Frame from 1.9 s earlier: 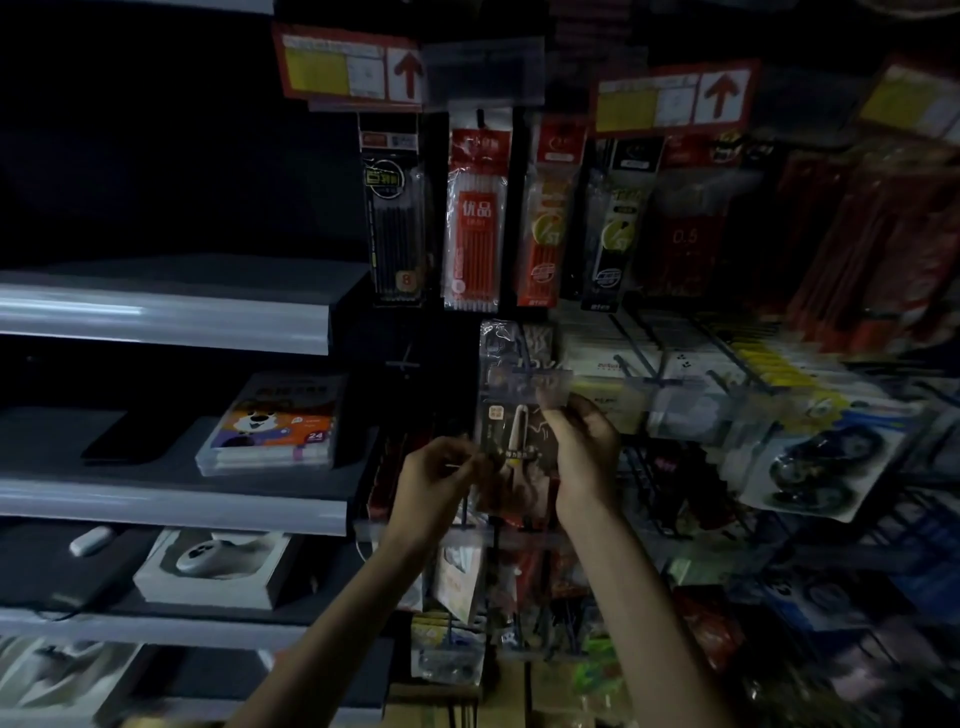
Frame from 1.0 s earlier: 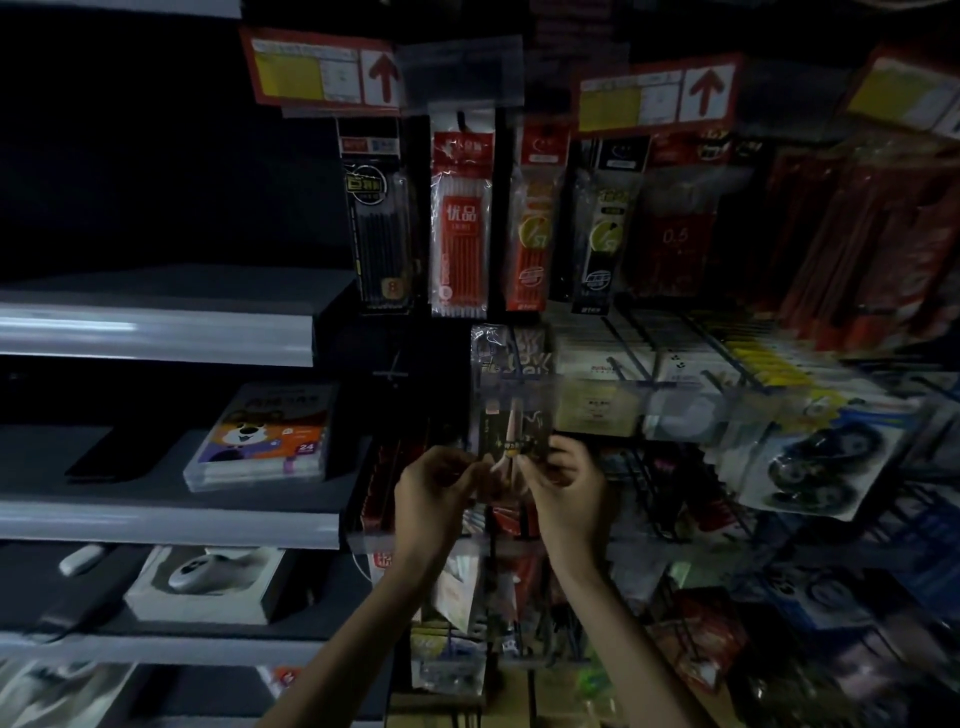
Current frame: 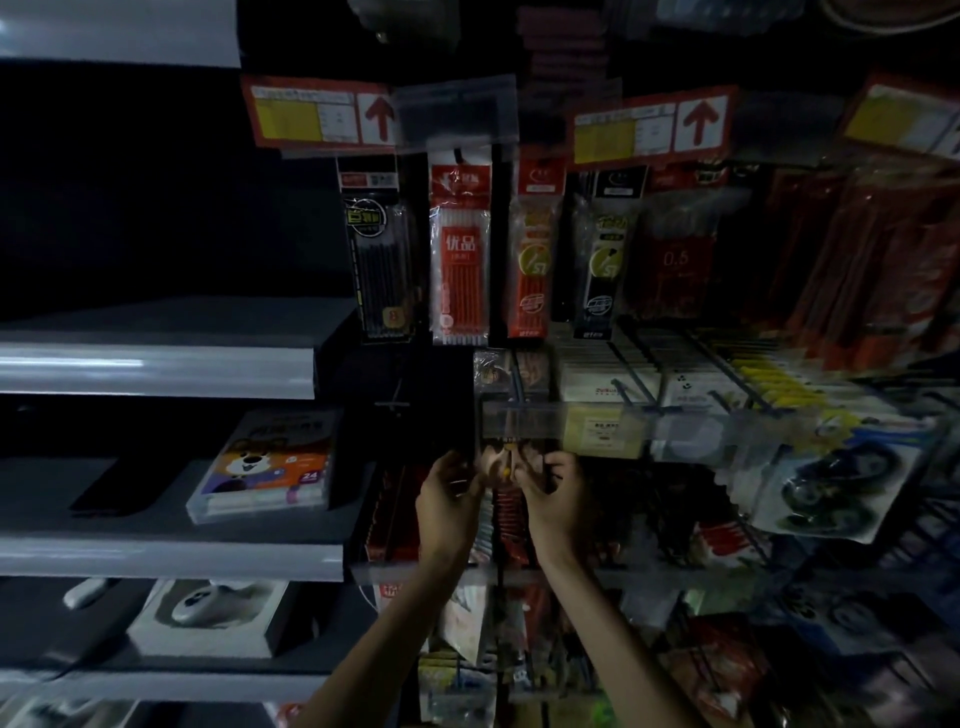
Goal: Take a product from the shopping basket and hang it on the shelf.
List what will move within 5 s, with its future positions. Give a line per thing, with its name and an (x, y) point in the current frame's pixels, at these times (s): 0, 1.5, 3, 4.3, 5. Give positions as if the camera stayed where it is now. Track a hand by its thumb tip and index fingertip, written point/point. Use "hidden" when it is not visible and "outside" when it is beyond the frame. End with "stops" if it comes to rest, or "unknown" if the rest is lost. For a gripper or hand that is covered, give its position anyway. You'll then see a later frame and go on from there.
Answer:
left hand: (485, 474)/(461, 451) (482, 464)/(477, 465) (391, 620)/(381, 575) unknown
right hand: (518, 467)/(539, 460) (517, 464)/(530, 459) (444, 567)/(459, 523) unknown

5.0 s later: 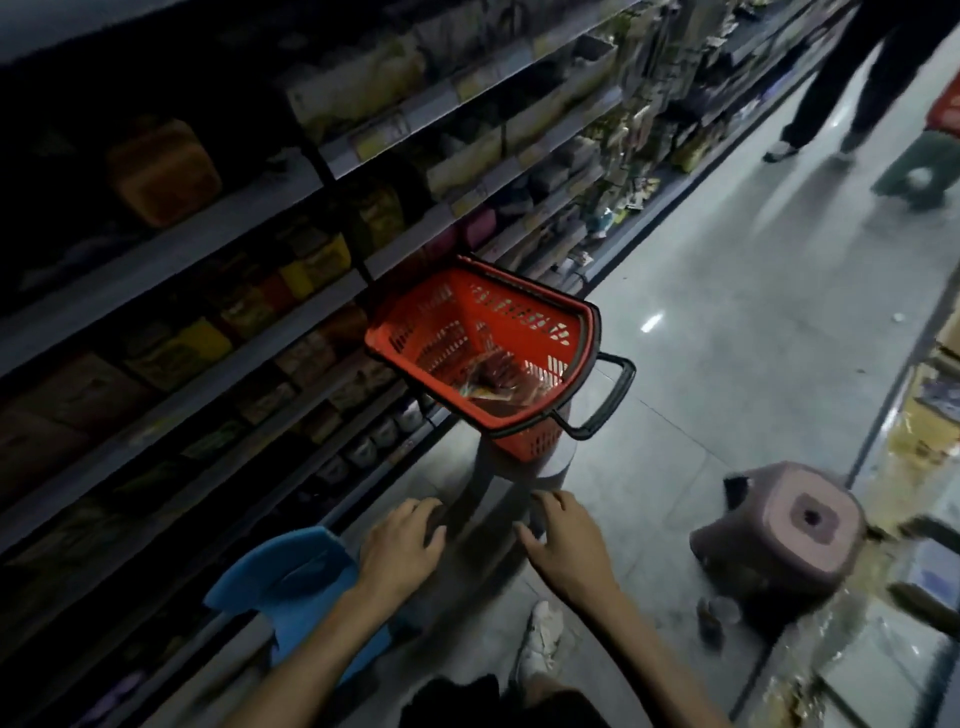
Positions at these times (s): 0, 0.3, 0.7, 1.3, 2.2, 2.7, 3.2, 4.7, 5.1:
purple scissors pack: hidden hidden hidden hidden (485, 370) (443, 323) (427, 331) (435, 341) (429, 331)
mint green scissors pack: hidden (464, 389) (464, 389) (464, 389) (464, 389) (464, 389) (464, 389) (476, 358) (486, 332)
left hand: (442, 523)/(437, 497) (466, 450)/(454, 427) (468, 396)/(452, 402) (455, 386)/(446, 399) (454, 381)/(451, 394) (443, 314)/(451, 333) (428, 334)/(430, 343) (430, 337)/(433, 353) (422, 329)/(431, 341)
right hand: (517, 527)/(531, 500) (524, 427)/(529, 403) (518, 408)/(544, 419) (474, 394)/(475, 393) (498, 370)/(491, 366) (468, 325)/(456, 314) (476, 368)/(480, 366) (471, 375)/(469, 371) (492, 336)/(483, 325)

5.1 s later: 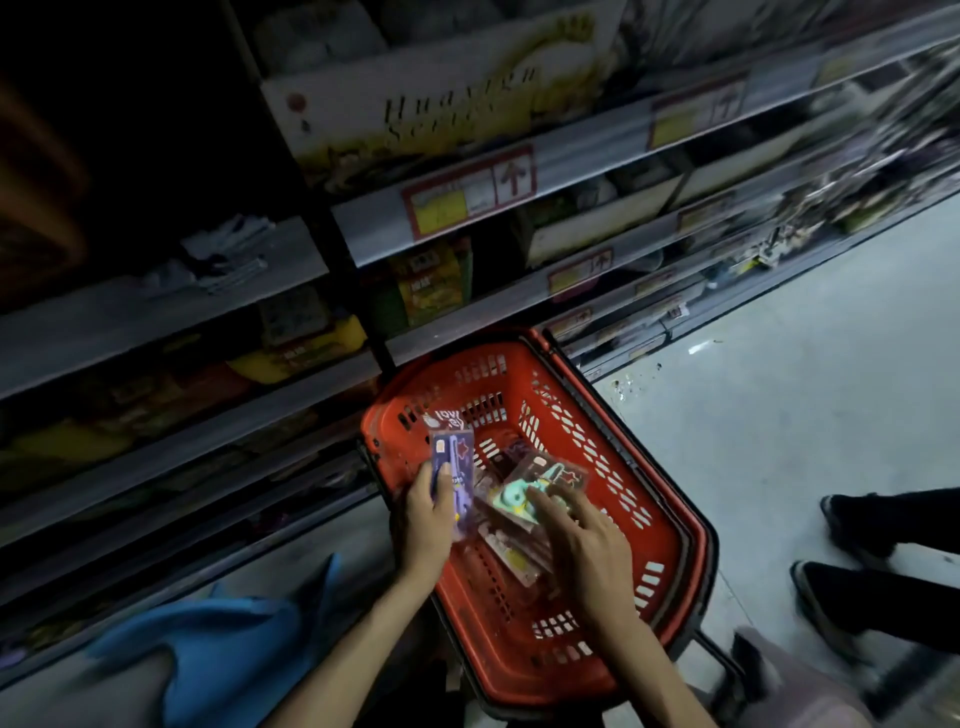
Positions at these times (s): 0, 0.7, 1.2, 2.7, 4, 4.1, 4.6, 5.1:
purple scissors pack: (451, 468) (456, 458) (540, 522) hidden hidden hidden hidden hidden
mint green scissors pack: (534, 489) (518, 509) (648, 723) hidden hidden hidden hidden hidden
left hand: (442, 465)/(450, 486) (512, 482)/(489, 461) (575, 585)/(565, 528) unknown
right hand: (542, 526)/(534, 496) (589, 543)/(574, 492) (632, 525)/(636, 537) unknown

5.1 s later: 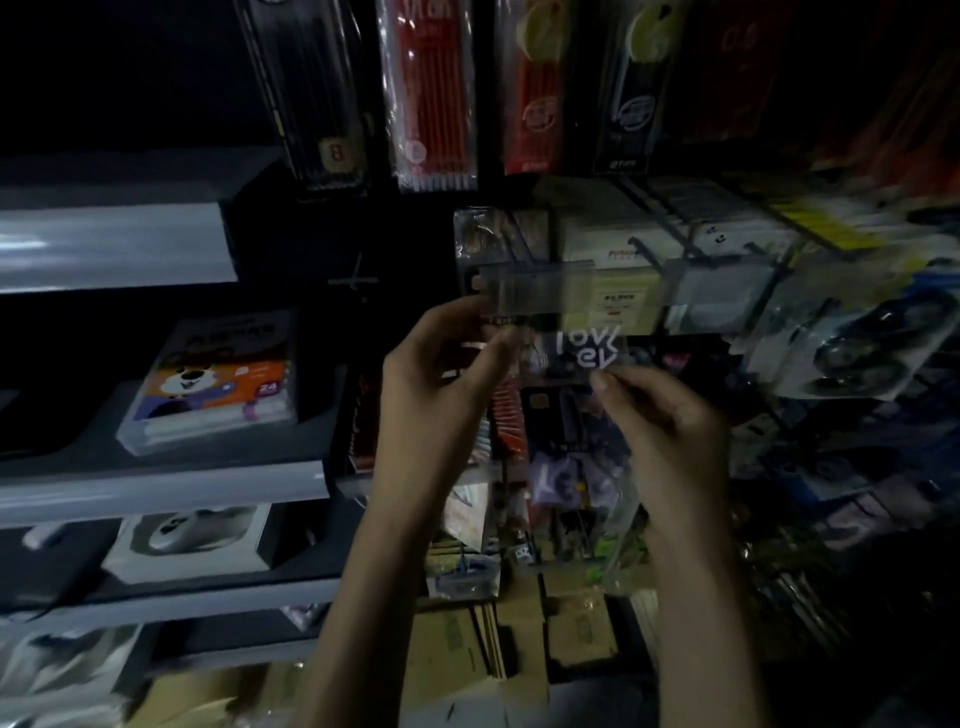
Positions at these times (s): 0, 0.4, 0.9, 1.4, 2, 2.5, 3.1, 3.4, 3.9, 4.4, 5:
purple scissors pack: (571, 420) (567, 412) (535, 370) (529, 351) (525, 348) (514, 340) (526, 355) (523, 351) (509, 331) (511, 324) (510, 320)
mint green scissors pack: (618, 528) (628, 498) (586, 468) (578, 460) (580, 451) (572, 438) (598, 490) (596, 495) (557, 460) (569, 453) (567, 451)
left hand: (508, 334)/(502, 308) (486, 305)/(503, 284) (497, 300)/(504, 257) (489, 300)/(491, 254) (476, 326)/(484, 282) (477, 370)/(459, 338) (485, 389)/(476, 373) (490, 404)/(483, 392) (475, 381)/(471, 373) (482, 371)/(477, 368) (476, 377)/(471, 372)
right hand: (603, 376)/(606, 369) (592, 354)/(595, 346) (570, 315)/(568, 308) (552, 299)/(553, 297) (552, 303)/(555, 298) (551, 309)/(548, 313) (558, 374)/(563, 370) (548, 387)/(553, 387) (533, 364)/(537, 366) (537, 349)/(542, 362) (533, 350)/(544, 363)

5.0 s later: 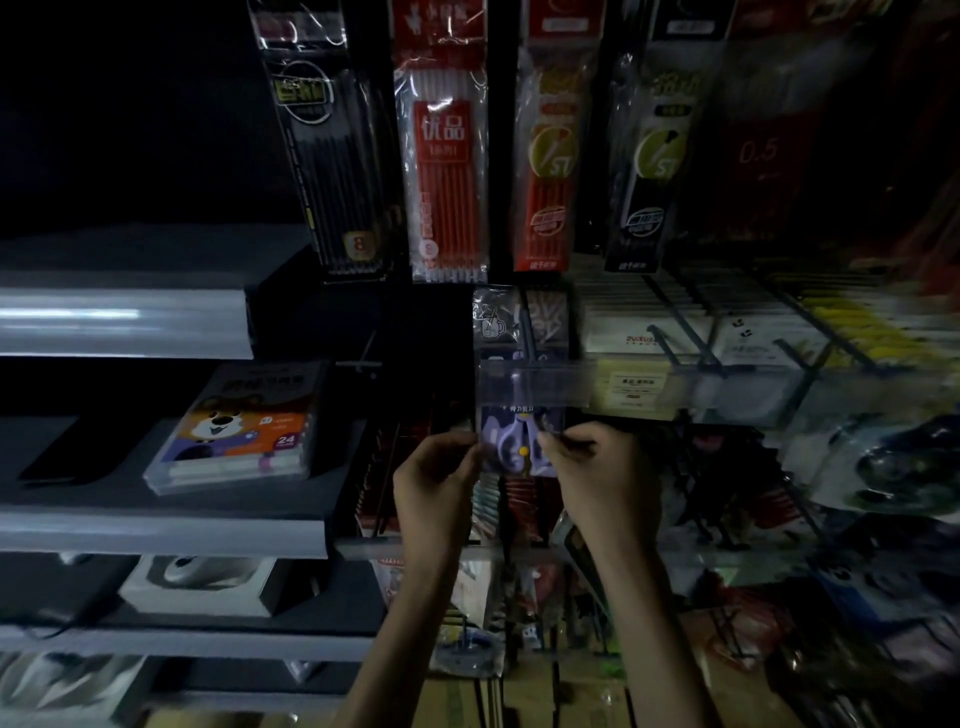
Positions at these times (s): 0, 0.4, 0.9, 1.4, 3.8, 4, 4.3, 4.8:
mint green scissors pack: (571, 540) (553, 531) (557, 524) (558, 526) (587, 580) (561, 573) (549, 558) (569, 536)
left hand: (484, 450)/(479, 445) (481, 443)/(477, 442) (492, 435)/(487, 438) (494, 434)/(472, 422) (524, 540)/(538, 550) (505, 518)/(516, 525) (503, 513)/(510, 515) (495, 429)/(486, 398)
right hand: (544, 429)/(556, 443) (537, 432)/(551, 454) (538, 420)/(557, 440) (529, 422)/(555, 427) (650, 470)/(608, 473) (594, 505)/(586, 501) (573, 495)/(568, 481) (593, 479)/(587, 478)

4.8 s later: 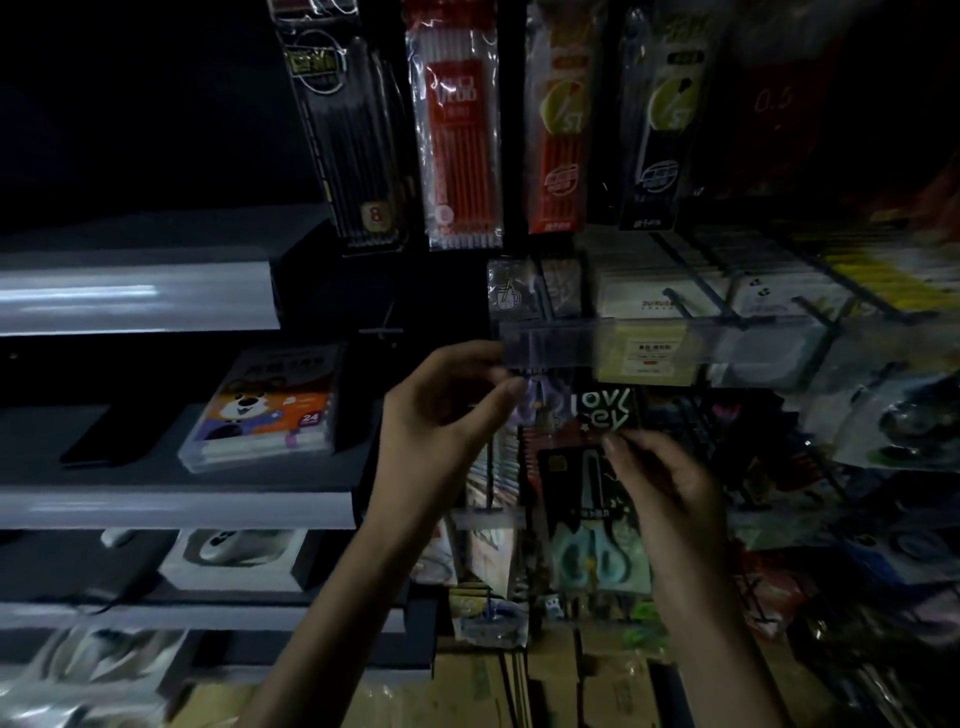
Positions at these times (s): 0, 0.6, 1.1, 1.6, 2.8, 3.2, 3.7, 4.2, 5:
mint green scissors pack: (591, 495) (562, 450) (542, 413) (544, 409) (539, 405) (547, 394) (542, 370) (538, 360) (538, 353)
left hand: (516, 390)/(505, 361) (518, 372)/(514, 327) (509, 371)/(496, 321) (508, 366)/(501, 327) (496, 419)/(505, 418) (514, 446)/(509, 439) (508, 419)/(505, 418) (512, 408)/(498, 396) (515, 397)/(499, 379)
right hand: (613, 440)/(607, 438) (592, 394)/(584, 397) (572, 354)/(563, 360) (573, 347)/(566, 358) (576, 386)/(583, 372) (575, 427)/(592, 417) (564, 403)/(581, 397) (554, 396)/(575, 387) (546, 387)/(564, 371)

